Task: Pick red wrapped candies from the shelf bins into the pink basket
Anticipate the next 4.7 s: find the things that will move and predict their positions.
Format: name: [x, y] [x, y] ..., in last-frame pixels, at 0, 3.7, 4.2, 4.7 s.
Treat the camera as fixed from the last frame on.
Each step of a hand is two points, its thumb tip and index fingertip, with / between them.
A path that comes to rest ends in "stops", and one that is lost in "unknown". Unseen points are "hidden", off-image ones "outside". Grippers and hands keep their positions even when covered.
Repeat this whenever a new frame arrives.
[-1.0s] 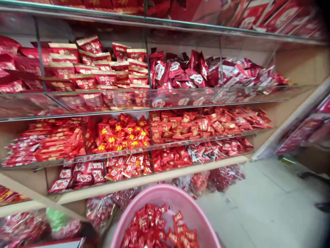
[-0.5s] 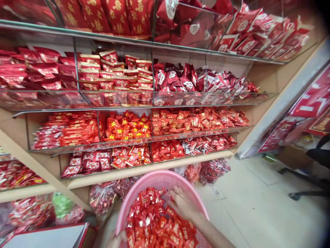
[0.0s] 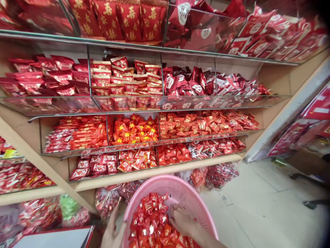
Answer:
pink plastic basket: [169, 219] [168, 194] stops
left hand: [127, 218]/[126, 206] [163, 192]/[163, 189] unknown

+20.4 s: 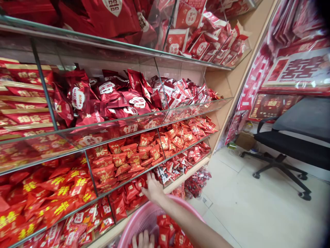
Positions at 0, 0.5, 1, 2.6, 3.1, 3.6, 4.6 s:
red wrapped candy: hidden hidden hidden [148, 186] [147, 189] [147, 188] [185, 213]
right hand: [143, 189]/[146, 174] [143, 191]/[147, 174] [151, 189]/[149, 172] [142, 193]/[144, 190] [144, 190]/[146, 191] [143, 189]/[146, 190] [197, 220]/[193, 225]

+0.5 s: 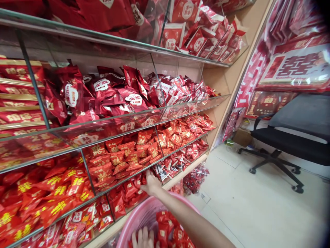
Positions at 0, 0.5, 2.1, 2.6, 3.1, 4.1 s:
red wrapped candy: hidden hidden [147, 184] [146, 187] [146, 186] [183, 209]
right hand: [142, 189]/[146, 172] [149, 187]/[147, 170] [141, 191]/[143, 188] [143, 188]/[144, 189] [142, 187]/[144, 188] [195, 215]/[191, 221]

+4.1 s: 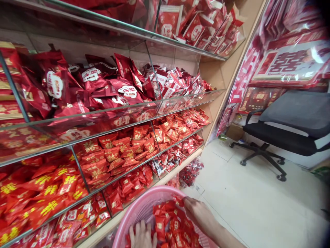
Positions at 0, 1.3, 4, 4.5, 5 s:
red wrapped candy: hidden hidden [146, 172] [172, 184] [174, 197]
right hand: [190, 206]/[187, 212] [141, 188]/[143, 193] [151, 174]/[149, 175] [177, 187]/[175, 191] [183, 195]/[181, 198]

